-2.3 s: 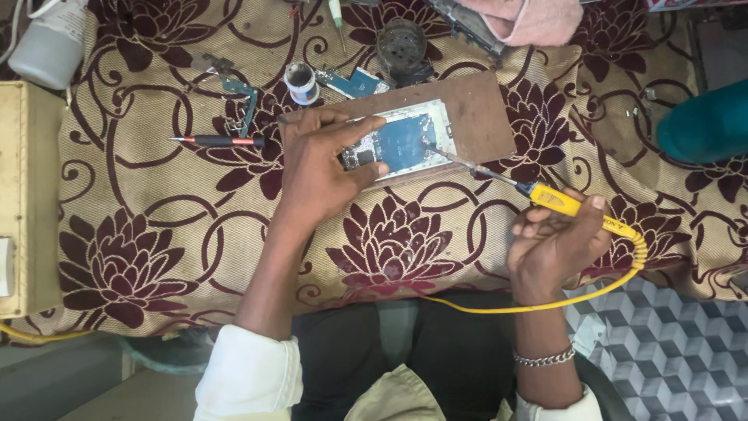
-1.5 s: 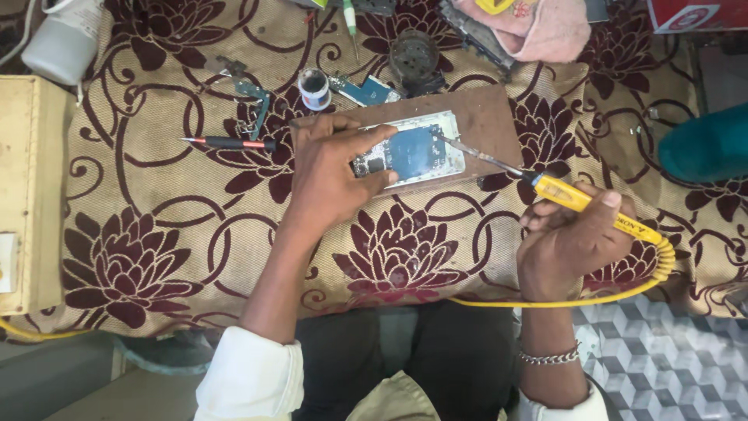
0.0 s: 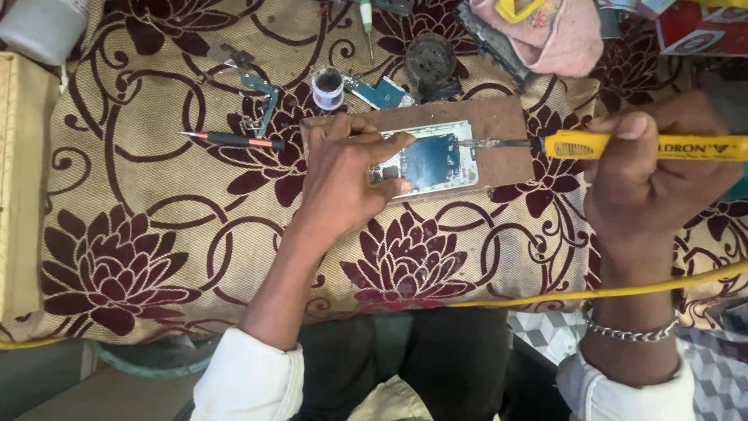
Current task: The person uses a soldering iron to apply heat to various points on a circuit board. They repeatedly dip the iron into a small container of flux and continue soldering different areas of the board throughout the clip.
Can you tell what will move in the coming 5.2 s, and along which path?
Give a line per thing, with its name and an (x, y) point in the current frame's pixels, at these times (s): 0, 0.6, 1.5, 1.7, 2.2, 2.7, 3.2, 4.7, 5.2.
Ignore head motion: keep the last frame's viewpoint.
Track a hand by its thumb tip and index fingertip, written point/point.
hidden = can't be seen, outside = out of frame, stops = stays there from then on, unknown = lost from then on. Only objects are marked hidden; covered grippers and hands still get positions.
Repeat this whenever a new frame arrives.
yellow soldering iron: (575, 145) (594, 174) (602, 243) (604, 244) (532, 215) (528, 219) (584, 211) stops
large blue phone circuit board: (418, 163) (418, 163) (418, 163) (418, 163) (418, 163) (418, 163) (414, 159) (447, 137) (439, 145)
left hand: (412, 192)/(409, 137) (411, 194)/(409, 138) (412, 197)/(412, 142) (412, 196)/(411, 140) (409, 198)/(411, 137) (409, 197)/(408, 129) (403, 175)/(399, 122) (433, 142)/(431, 103) (371, 182)/(374, 165)
right hand: (629, 116)/(625, 141) (662, 158)/(639, 166) (621, 228)/(608, 247) (632, 223)/(613, 251) (594, 208)/(560, 213) (590, 220)/(556, 231) (640, 226)/(588, 229) (630, 238)/(597, 211) (633, 241)/(597, 212)

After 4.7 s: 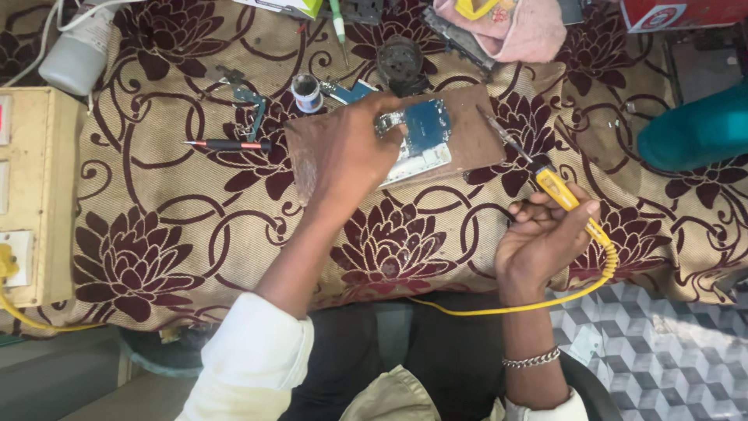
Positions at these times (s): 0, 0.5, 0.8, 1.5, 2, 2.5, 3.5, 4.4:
yellow soldering iron: (554, 187) (553, 188) (550, 187) (550, 188) (540, 186) (541, 191) (542, 197) (537, 193)
large blue phone circuit board: (415, 127) (407, 135) (407, 135) (417, 131) (390, 123) (290, 163) (285, 171) (383, 149)
white phone housing: (403, 158) (403, 158) (403, 158) (403, 158) (403, 158) (403, 158) (403, 158) (475, 157)
left hand: (401, 132)/(397, 98) (351, 174)/(353, 159) (351, 159)/(358, 154) (399, 166)/(396, 111) (383, 146)/(368, 101) (292, 192)/(254, 153) (288, 203)/(253, 161) (376, 179)/(357, 130)
right hand: (599, 206)/(568, 186) (601, 209)/(569, 187) (599, 209)/(566, 188) (598, 210)/(566, 187) (580, 207)/(559, 185) (592, 216)/(559, 192) (605, 221)/(563, 196) (599, 206)/(552, 191)

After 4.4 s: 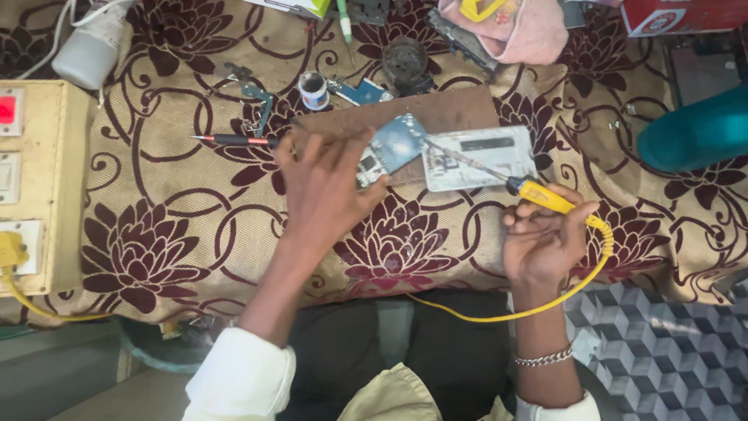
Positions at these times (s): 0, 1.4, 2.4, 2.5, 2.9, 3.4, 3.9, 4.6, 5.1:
yellow soldering iron: (539, 194) (516, 190) (564, 188) (567, 186) (574, 192) (581, 202) (582, 201) (578, 200) (575, 201)
large blue phone circuit board: (389, 149) (403, 148) (403, 155) stops
white phone housing: (478, 158) (492, 174) (490, 175) (494, 175) (492, 189) (482, 183) (358, 114) (294, 132) (294, 132)
left hand: (381, 179)/(364, 130) (392, 179)/(385, 114) (452, 196)/(434, 189) (458, 190)/(441, 178) (456, 211)/(445, 183) (453, 185)/(446, 173) (324, 141)/(312, 117) (266, 174)/(251, 156) (270, 169)/(252, 155)
right hand: (599, 207)/(553, 192) (569, 203)/(530, 187) (614, 210)/(572, 188) (614, 210)/(579, 183) (621, 217)/(585, 192) (626, 224)/(587, 204) (629, 222)/(589, 207) (627, 218)/(584, 207) (626, 220)/(582, 207)

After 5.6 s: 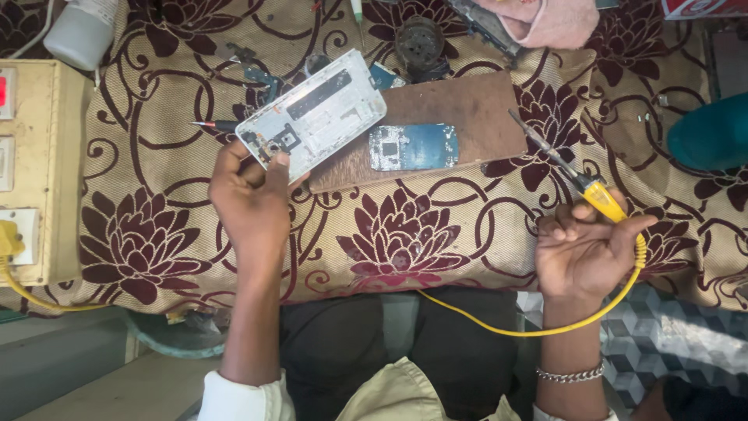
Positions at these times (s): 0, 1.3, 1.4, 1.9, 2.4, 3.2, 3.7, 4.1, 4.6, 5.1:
yellow soldering iron: (600, 199) (599, 199) (597, 198) (597, 199) (599, 202) (600, 175) (552, 175) (540, 179) (550, 183) (529, 185)
white phone housing: (311, 116) (366, 92) (388, 90) (425, 116) (433, 128) (431, 139) (431, 144) (432, 143) (432, 138) (435, 133)
left hand: (280, 159)/(268, 143) (326, 143)/(316, 130) (346, 137)/(334, 122) (360, 131)/(359, 121) (357, 143)/(368, 125) (356, 140)/(371, 137) (358, 140)/(372, 143) (360, 140)/(372, 147) (363, 135)/(373, 144) (369, 132)/(371, 145)
right hand: (652, 221)/(606, 206) (654, 219)/(608, 206) (653, 220)/(605, 207) (652, 219)/(603, 207) (653, 223)/(604, 208) (676, 211)/(619, 184) (611, 210)/(576, 175) (585, 222)/(566, 184) (577, 237)/(573, 192) (535, 242)/(539, 199)

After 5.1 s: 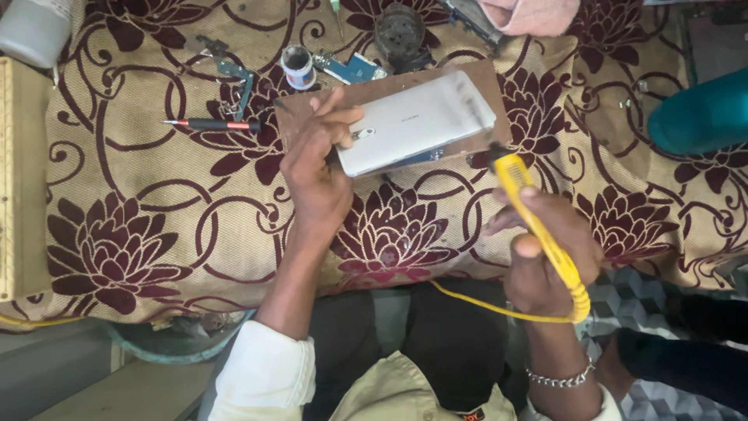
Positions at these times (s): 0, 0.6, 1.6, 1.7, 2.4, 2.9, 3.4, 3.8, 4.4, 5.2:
yellow soldering iron: (513, 180) (474, 204) (619, 171) (611, 173) (685, 230) (578, 174) (554, 110) (554, 114) (549, 113) (591, 174)
large blue phone circuit board: (416, 157) (416, 157) (416, 157) (416, 157) (416, 157) (416, 157) (416, 157) (416, 157) (385, 128) (390, 128)
white phone housing: (416, 124) (416, 124) (387, 72) (397, 43) (567, 86) (563, 75) stops
left hand: (346, 127)/(349, 142) (339, 131)/(348, 145) (328, 112)/(309, 97) (355, 85)/(324, 56) (595, 149)/(553, 84) (378, 183)/(349, 101) (379, 180)/(347, 106) (378, 175)/(349, 115) (380, 174)/(350, 120) (387, 177)/(352, 126)
right hand: (521, 240)/(524, 193) (478, 269)/(481, 217) (646, 236)/(642, 186) (642, 217)/(631, 174) (697, 293)/(712, 239) (681, 190)/(596, 168) (654, 88)/(570, 113) (644, 102)/(565, 113) (647, 110)/(564, 121) (678, 177)/(606, 167)

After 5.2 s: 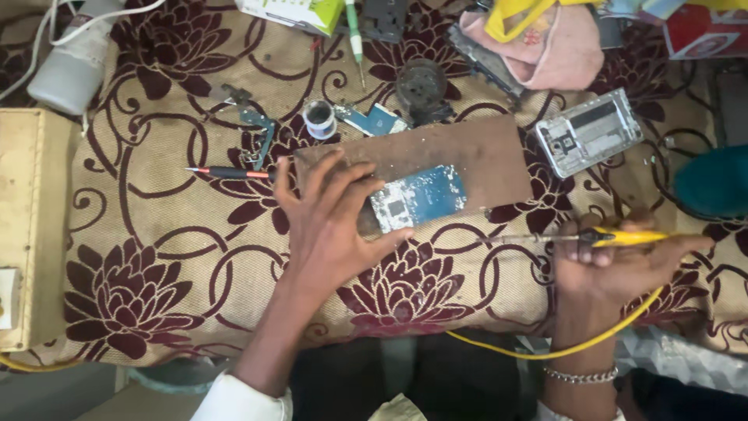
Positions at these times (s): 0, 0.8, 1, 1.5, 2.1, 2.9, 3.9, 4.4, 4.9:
yellow soldering iron: (614, 237) (631, 282) (628, 282) (617, 282) (617, 279) (622, 282) (628, 281) (629, 281) (641, 280)
large blue phone circuit board: (417, 198) (543, 143) (568, 128) (577, 129) (568, 141) (560, 140) (589, 146) (555, 151) (459, 181)
white phone housing: (588, 132) (588, 132) (588, 132) (588, 132) (588, 132) (588, 132) (601, 145) (570, 149) (473, 178)
left hand: (410, 238)/(377, 187) (535, 181)/(519, 113) (563, 157)/(549, 89) (565, 129)/(583, 106) (562, 148)/(557, 116) (555, 156)/(539, 125) (570, 186)/(567, 113) (535, 195)/(534, 116) (474, 219)/(471, 134)
right hand: (704, 248)/(630, 237) (703, 292)/(650, 282) (702, 293)/(647, 285) (691, 287)/(642, 278) (696, 286)/(644, 276) (701, 289)/(651, 279) (701, 285)/(652, 279) (703, 288)/(654, 280) (707, 287)/(665, 284)

